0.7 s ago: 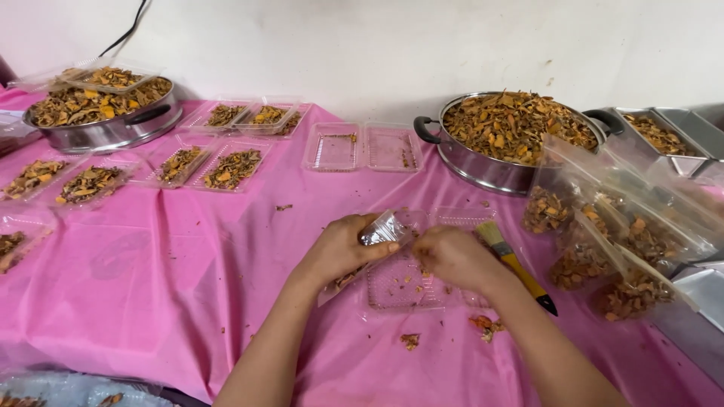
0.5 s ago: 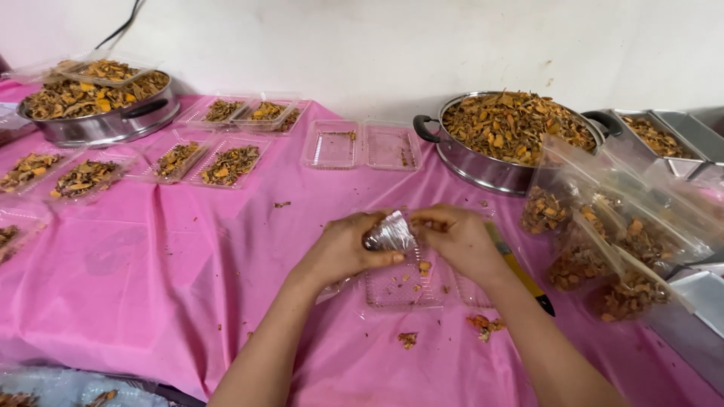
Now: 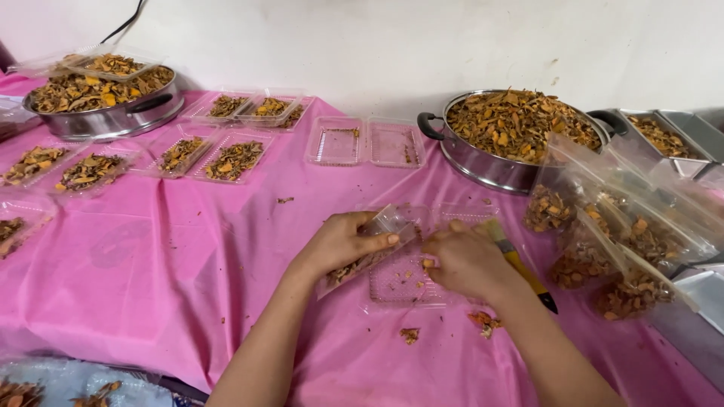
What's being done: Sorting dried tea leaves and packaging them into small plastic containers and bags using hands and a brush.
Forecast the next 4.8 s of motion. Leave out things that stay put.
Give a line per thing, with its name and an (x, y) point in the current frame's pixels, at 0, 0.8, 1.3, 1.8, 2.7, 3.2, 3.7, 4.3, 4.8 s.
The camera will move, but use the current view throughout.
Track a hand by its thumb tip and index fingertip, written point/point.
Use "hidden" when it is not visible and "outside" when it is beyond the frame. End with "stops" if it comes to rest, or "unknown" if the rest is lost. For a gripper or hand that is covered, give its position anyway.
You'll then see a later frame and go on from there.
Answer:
small clear bag of dried tea leaves: (364, 250) (370, 250) (357, 243) (360, 241) (356, 241) stops
left hand: (400, 243)/(387, 222) (410, 255)/(397, 219) (395, 239)/(383, 216) (397, 239)/(386, 217) (394, 235)/(379, 213) (394, 234)/(378, 210) (390, 233)/(379, 212) (388, 232)/(376, 212) (394, 234)/(378, 212)
right hand: (433, 270)/(429, 259) (419, 236)/(408, 219) (406, 284)/(408, 277) (418, 259)/(417, 260) (421, 271)/(414, 280) (433, 248)/(428, 248) (419, 234)/(401, 211) (419, 255)/(407, 226) (409, 250)/(412, 245)

